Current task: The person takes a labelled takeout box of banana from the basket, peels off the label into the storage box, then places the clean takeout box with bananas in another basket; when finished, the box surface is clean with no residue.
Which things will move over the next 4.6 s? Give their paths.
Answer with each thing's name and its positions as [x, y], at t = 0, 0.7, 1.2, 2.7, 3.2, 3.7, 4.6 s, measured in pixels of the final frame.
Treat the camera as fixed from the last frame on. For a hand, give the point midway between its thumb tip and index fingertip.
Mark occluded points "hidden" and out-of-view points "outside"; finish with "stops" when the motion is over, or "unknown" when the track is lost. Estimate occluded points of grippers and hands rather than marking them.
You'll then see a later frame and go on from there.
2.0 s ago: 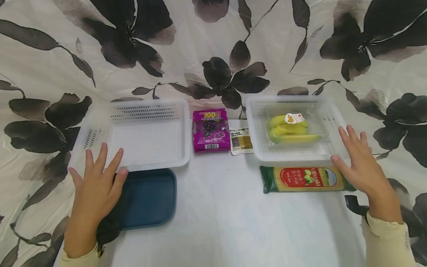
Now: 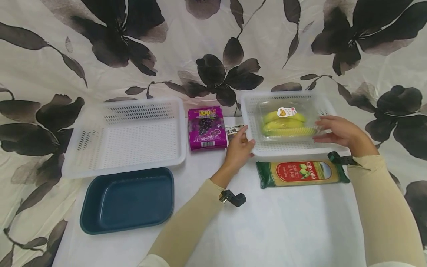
clear plastic takeout box of bananas: [287, 121] [298, 115] [293, 129] [257, 192] [239, 195] [230, 187] [228, 183]
white banana label sticker: [287, 112] [300, 103] [295, 118] [256, 184] [237, 188] [229, 180] [227, 175]
right hand: [310, 120] [323, 117] [320, 133] [285, 188] [266, 189] [255, 183] [253, 181]

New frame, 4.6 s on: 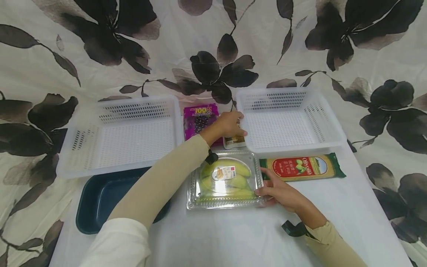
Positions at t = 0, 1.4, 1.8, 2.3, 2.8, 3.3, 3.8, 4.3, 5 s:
left hand: [238, 125] [202, 151] [202, 173] [203, 174] [199, 164] stops
right hand: [249, 178] [249, 168] [224, 168] [212, 170] [213, 169] [214, 169] [215, 169] [216, 168] [216, 165]

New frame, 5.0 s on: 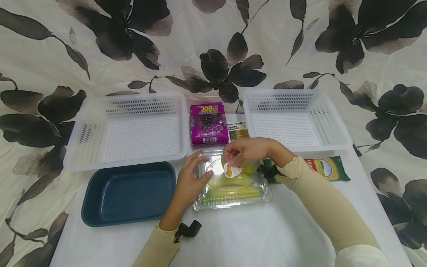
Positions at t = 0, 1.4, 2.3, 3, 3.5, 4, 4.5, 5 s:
white banana label sticker: [233, 170] [208, 158] [151, 176] [130, 194] [124, 200] stops
left hand: [204, 165] [188, 167] [87, 177] [91, 179] stops
right hand: [223, 164] [202, 158] [147, 174] [128, 193] [122, 196] [125, 195] [123, 196] [118, 197]

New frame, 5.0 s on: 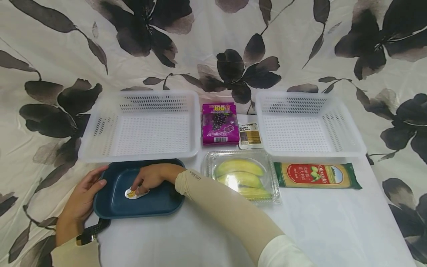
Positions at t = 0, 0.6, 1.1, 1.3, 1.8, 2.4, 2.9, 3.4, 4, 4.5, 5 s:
clear plastic takeout box of bananas: [242, 178] [242, 178] [242, 178] [242, 178] [242, 178] [242, 178] [242, 178] [239, 183] [216, 151] [169, 120] [151, 122]
left hand: [105, 172] [105, 172] [97, 172] [99, 170] [181, 162] [208, 168] [209, 170] [204, 170] [173, 138] [127, 106] [113, 111]
right hand: [130, 191] [135, 186] [196, 167] [225, 163] [266, 163] [264, 170] [263, 171] [263, 172] [245, 138] [195, 106] [174, 111]

